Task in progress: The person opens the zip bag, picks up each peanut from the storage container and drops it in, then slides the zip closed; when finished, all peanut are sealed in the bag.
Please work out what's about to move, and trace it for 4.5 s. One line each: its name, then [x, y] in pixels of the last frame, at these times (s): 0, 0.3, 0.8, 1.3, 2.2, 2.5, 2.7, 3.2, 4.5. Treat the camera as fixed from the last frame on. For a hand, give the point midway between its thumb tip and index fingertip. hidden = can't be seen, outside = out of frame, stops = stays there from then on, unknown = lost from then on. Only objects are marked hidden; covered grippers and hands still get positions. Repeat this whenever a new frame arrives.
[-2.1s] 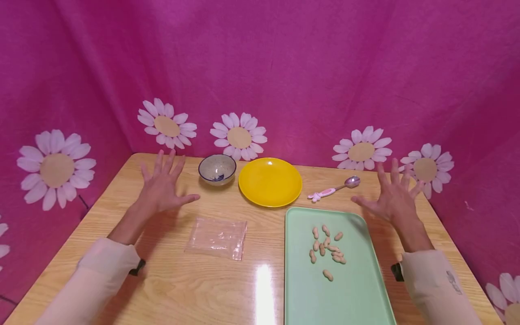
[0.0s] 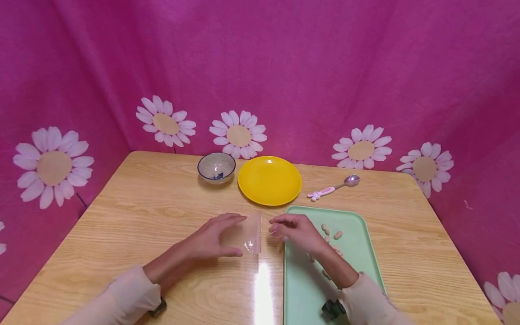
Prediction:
clear plastic zip bag: [238, 235] [241, 235] [243, 234] [250, 238] [254, 241] [253, 243] [253, 243] [253, 240] [245, 232]
left hand: [248, 232] [252, 231] [255, 226] [268, 224] [266, 219] [267, 225] [266, 229] [269, 238] [264, 222]
right hand: [274, 221] [268, 225] [269, 229] [270, 227] [275, 226] [273, 229] [273, 232] [272, 234] [323, 215]

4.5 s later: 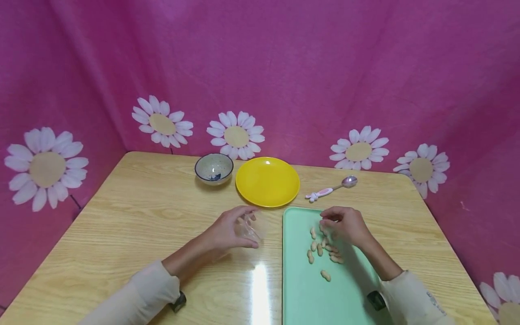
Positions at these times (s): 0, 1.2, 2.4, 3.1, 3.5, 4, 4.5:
peanut in shell: [323, 227] [291, 213] hidden hidden hidden hidden hidden
peanut in shell: [313, 233] [313, 233] [313, 233] [312, 230] [296, 215] [265, 218] hidden
right hand: [321, 216] [293, 207] [307, 219] [311, 223] [299, 211] [270, 215] [279, 217]

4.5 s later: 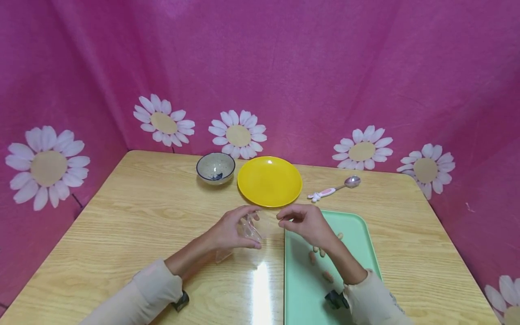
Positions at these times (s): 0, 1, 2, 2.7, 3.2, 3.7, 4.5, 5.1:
peanut in shell: [340, 236] [337, 237] [319, 225] [268, 222] hidden hidden hidden hidden
peanut in shell: [326, 244] [326, 244] [326, 244] [326, 244] [326, 244] [326, 244] [328, 242] [305, 217]
right hand: [281, 218] [333, 230] [321, 223] [272, 219] [287, 218] [317, 230] [329, 237] [309, 215]

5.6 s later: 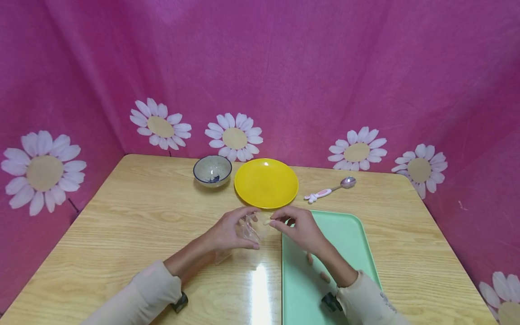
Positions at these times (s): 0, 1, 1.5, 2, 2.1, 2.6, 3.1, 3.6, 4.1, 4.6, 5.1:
peanut in shell: [313, 248] [313, 248] [313, 246] [307, 235] [305, 232] [276, 221] hidden hidden hidden hidden hidden
peanut in shell: [319, 252] [319, 252] [319, 252] [319, 252] [319, 252] [319, 252] [319, 252] [319, 252] [319, 252] [318, 250] [311, 242]
right hand: [274, 218] [310, 233] [312, 243] [310, 231] [307, 228] [280, 218] [268, 222] [288, 228] [311, 241] [316, 245] [314, 236]

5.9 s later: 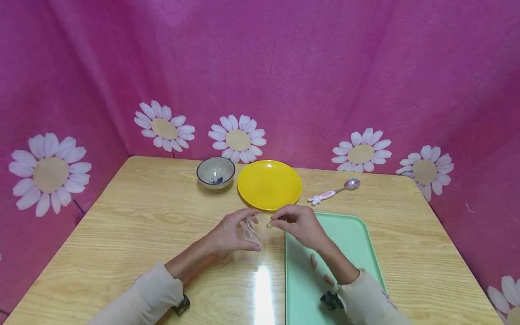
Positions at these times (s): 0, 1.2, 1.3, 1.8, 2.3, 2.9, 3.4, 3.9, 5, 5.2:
peanut in shell: [314, 261] [314, 261] [314, 261] [311, 259] [305, 254] [282, 226] [263, 230] hidden hidden hidden
right hand: [274, 219] [305, 246] [307, 248] [310, 255] [305, 246] [285, 222] [268, 224] [292, 229] [335, 248] [335, 248]

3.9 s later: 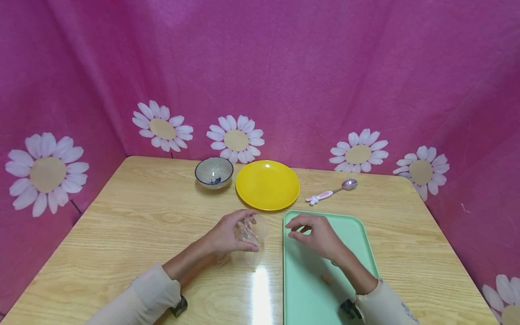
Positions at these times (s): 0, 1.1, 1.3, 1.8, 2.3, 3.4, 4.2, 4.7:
peanut in shell: hidden [331, 252] [331, 251] [321, 238] [286, 225] hidden hidden hidden
right hand: [290, 229] [332, 247] [333, 248] [322, 235] [290, 222] [298, 229] [332, 251] [336, 255]

